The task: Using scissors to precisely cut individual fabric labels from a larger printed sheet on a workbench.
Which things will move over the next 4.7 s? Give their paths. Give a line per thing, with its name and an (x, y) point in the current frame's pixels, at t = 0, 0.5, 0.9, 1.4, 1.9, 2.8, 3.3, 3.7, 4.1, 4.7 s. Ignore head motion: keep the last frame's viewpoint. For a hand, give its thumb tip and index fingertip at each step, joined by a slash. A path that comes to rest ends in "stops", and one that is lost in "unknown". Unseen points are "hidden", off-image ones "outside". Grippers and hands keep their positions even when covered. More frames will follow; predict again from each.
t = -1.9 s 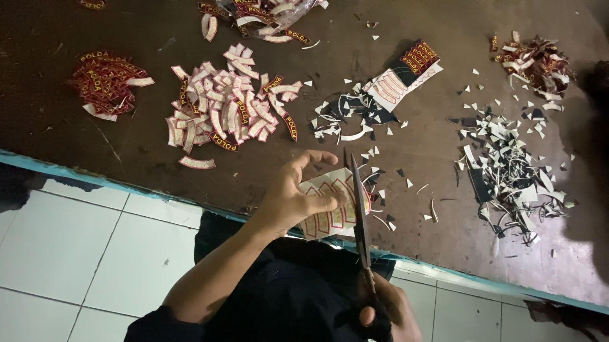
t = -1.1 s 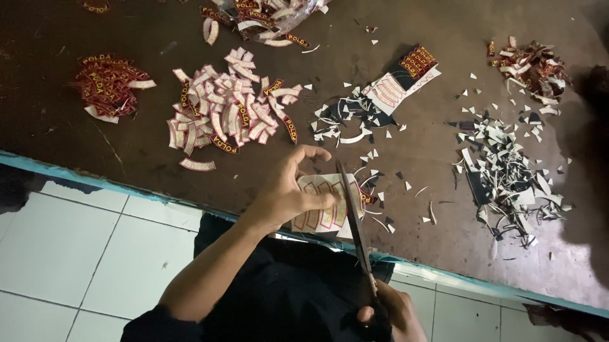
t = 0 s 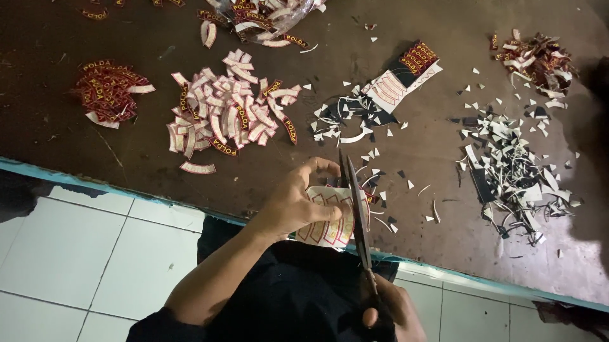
large black-handled scissors: (364, 256) (366, 254) (367, 255) (366, 237) (373, 240) (362, 244) (342, 248) (360, 258) (359, 274) (366, 295)
white-backed fabric label sheet: (329, 217) (332, 217) (332, 218) (342, 187) (354, 196) (349, 176) (354, 183) (356, 196) (343, 205) (360, 243)
left hand: (341, 214)/(340, 179) (344, 216)/(341, 172) (347, 217)/(339, 161) (341, 205)/(337, 197) (364, 206)/(361, 207) (358, 194)/(358, 191) (368, 207)/(363, 203) (370, 223)/(367, 205) (356, 237)/(359, 227) (384, 284)/(379, 257)
right hand: (374, 307)/(362, 304) (370, 304)/(363, 303) (368, 306)/(368, 307) (357, 259)/(351, 266) (369, 276)/(358, 278) (359, 293)/(339, 286) (328, 287)/(328, 291) (355, 319)/(342, 305) outside/(341, 328) outside/(340, 339)

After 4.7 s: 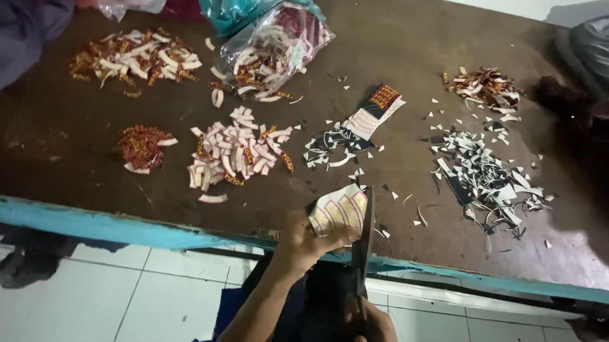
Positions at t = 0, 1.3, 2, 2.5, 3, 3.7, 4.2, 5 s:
large black-handled scissors: (360, 276) (370, 243) (367, 248) (366, 245) (365, 245) (365, 234) (373, 223) (355, 237)
white-backed fabric label sheet: (338, 211) (344, 177) (341, 188) (339, 196) (337, 198) (337, 198) (334, 182) (330, 169)
left hand: (356, 232)/(354, 222) (357, 194)/(356, 192) (348, 193)/(352, 195) (347, 199)/(347, 204) (348, 199)/(352, 200) (348, 198)/(345, 201) (340, 188)/(341, 185) (337, 186)/(335, 186)
right hand: (349, 325)/(345, 320) (367, 280)/(357, 287) (365, 282)/(355, 284) (366, 279)/(351, 286) (364, 283)/(374, 298) (363, 267)/(350, 274) (366, 255)/(366, 269) (354, 276)/(347, 285)

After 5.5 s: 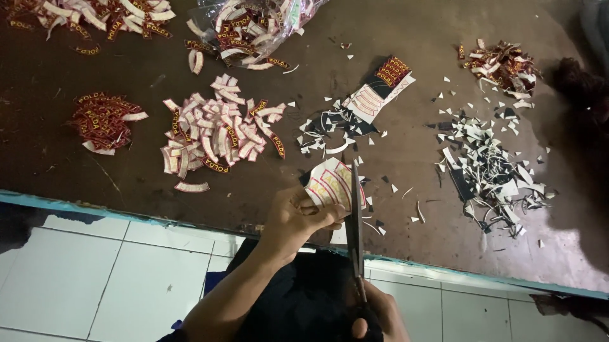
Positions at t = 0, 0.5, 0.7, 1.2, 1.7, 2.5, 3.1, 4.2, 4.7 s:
large black-handled scissors: (358, 256) (357, 256) (358, 258) (363, 260) (364, 256) (368, 256) (368, 250) (365, 226) (370, 233)
white-backed fabric label sheet: (332, 186) (330, 189) (333, 194) (339, 204) (339, 209) (343, 220) (345, 220) (337, 196) (329, 164)
left hand: (342, 213)/(341, 201) (335, 217)/(336, 208) (342, 223)/(341, 216) (339, 219)/(335, 219) (342, 221)/(334, 223) (340, 218)/(332, 226) (349, 216)/(331, 225) (336, 185)/(355, 177) (325, 173)/(329, 165)
right hand: (358, 315)/(348, 312) (357, 313)/(345, 307) (357, 313)/(341, 301) (362, 316)/(345, 307) (364, 314)/(370, 317) (368, 315)/(379, 317) (365, 313)/(376, 311) (359, 268)/(361, 274) (371, 285)/(363, 284)

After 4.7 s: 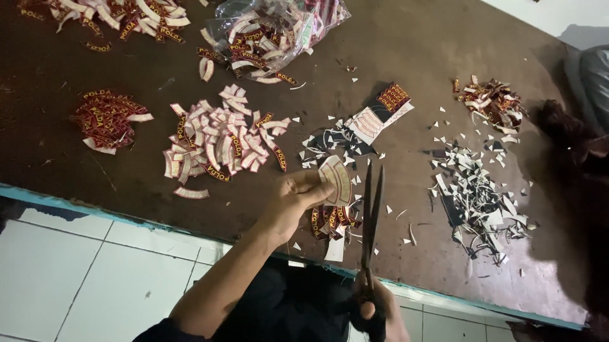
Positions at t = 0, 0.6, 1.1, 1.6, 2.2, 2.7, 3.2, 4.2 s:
large black-handled scissors: (368, 251) (353, 256) (351, 253) (353, 252) (357, 258) stops
white-backed fabric label sheet: (336, 181) (335, 182) (336, 183) (337, 183) (340, 195) (342, 200) (344, 200) (343, 207)
left hand: (332, 190)/(336, 182) (339, 203)/(337, 202) (336, 206)/(336, 202) (334, 208)/(340, 199) (343, 212)/(344, 212) (343, 215)/(343, 217) (344, 214)/(348, 214) (333, 215)/(337, 212)
right hand: (367, 303)/(357, 301) (353, 316)/(332, 300) (353, 314)/(338, 306) (351, 310)/(348, 310) (362, 323)/(356, 315) (359, 319)/(359, 315) (360, 321)/(357, 314) (360, 316)/(367, 321)

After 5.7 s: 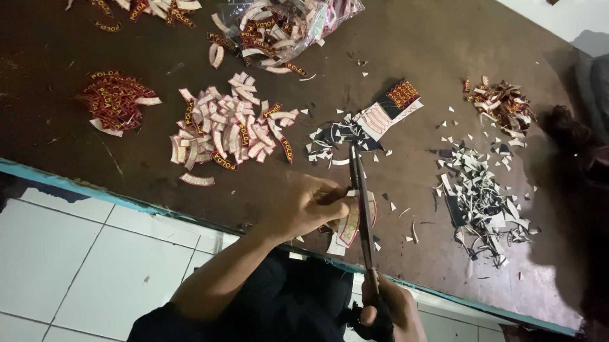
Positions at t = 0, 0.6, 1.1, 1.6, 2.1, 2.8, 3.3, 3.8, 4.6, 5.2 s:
large black-handled scissors: (367, 245) (365, 227) (372, 230) (358, 246) (353, 242) (354, 241) (362, 245) (358, 250) (354, 245) (353, 253)
white-backed fabric label sheet: (351, 217) (348, 199) (339, 183) (330, 179) (329, 183) (329, 183) (330, 175) (337, 192) (335, 193) (337, 188)
left hand: (348, 211)/(340, 220) (348, 191)/(349, 199) (333, 194)/(341, 178) (339, 186)/(341, 181) (344, 194)/(347, 189) (345, 191)/(348, 187) (334, 191)/(334, 190) (338, 198)/(342, 203) (340, 196)/(349, 199) (330, 193)/(335, 181)
right hand: (364, 303)/(368, 309) (360, 272)/(365, 281) (361, 272)/(359, 277) (363, 305)/(344, 292) (354, 298)/(341, 293) (350, 291)/(346, 297) (365, 302)/(349, 297) (365, 309)/(353, 308) (350, 294)/(348, 297) (360, 310)/(345, 305)

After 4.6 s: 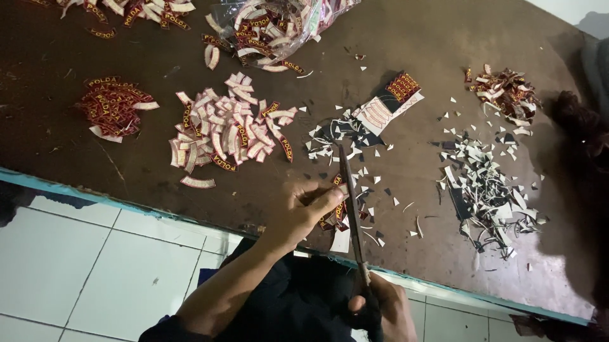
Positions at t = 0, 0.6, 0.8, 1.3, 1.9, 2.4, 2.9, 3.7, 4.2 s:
white-backed fabric label sheet: (334, 192) (336, 186) (340, 186) (341, 188) (341, 190) (340, 190) (341, 191) (355, 199) (366, 213)
left hand: (339, 194)/(349, 197) (329, 191)/(334, 180) (335, 201)/(338, 175) (336, 204)/(329, 169) (336, 201)/(329, 165) (335, 201)/(327, 164) (340, 208)/(339, 187) (356, 212)/(354, 204) (363, 210)/(366, 206)
right hand: (353, 292)/(352, 295) (363, 309)/(349, 304) (360, 311)/(342, 305) (360, 309)/(337, 302) (359, 310)/(334, 302) (357, 308)/(341, 303) (355, 305)/(348, 303) (355, 288)/(346, 286) (336, 289)/(340, 288)

